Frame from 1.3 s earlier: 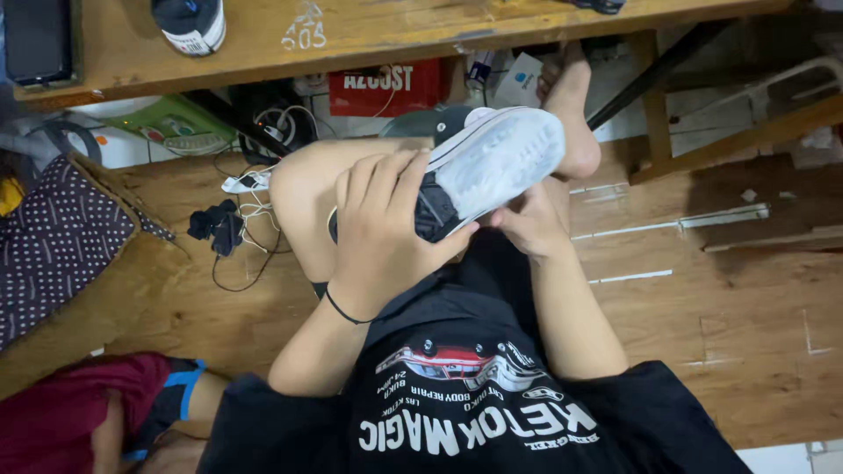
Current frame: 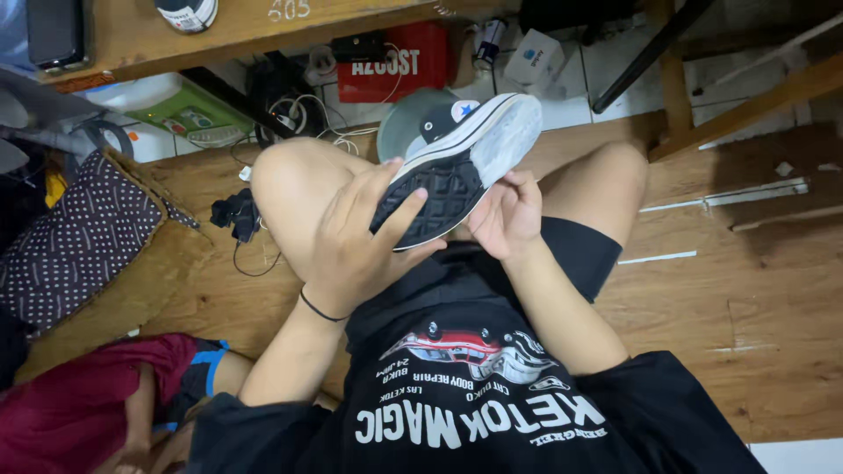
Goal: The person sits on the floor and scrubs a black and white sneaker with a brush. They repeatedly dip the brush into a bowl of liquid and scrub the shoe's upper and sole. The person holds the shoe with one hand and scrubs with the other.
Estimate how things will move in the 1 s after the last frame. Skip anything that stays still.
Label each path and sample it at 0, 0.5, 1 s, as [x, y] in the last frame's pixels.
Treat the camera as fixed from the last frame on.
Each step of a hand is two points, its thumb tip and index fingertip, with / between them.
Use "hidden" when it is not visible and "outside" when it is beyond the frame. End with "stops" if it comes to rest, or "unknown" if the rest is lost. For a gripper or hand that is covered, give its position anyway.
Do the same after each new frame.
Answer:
black and white high-top sneaker: [454, 171] [448, 153] [434, 100]
left hand: [448, 239]/[422, 193] [444, 191]/[450, 157] [428, 158]/[431, 146]
right hand: [503, 171]/[467, 153] [491, 161]/[456, 155] [504, 139]/[486, 162]

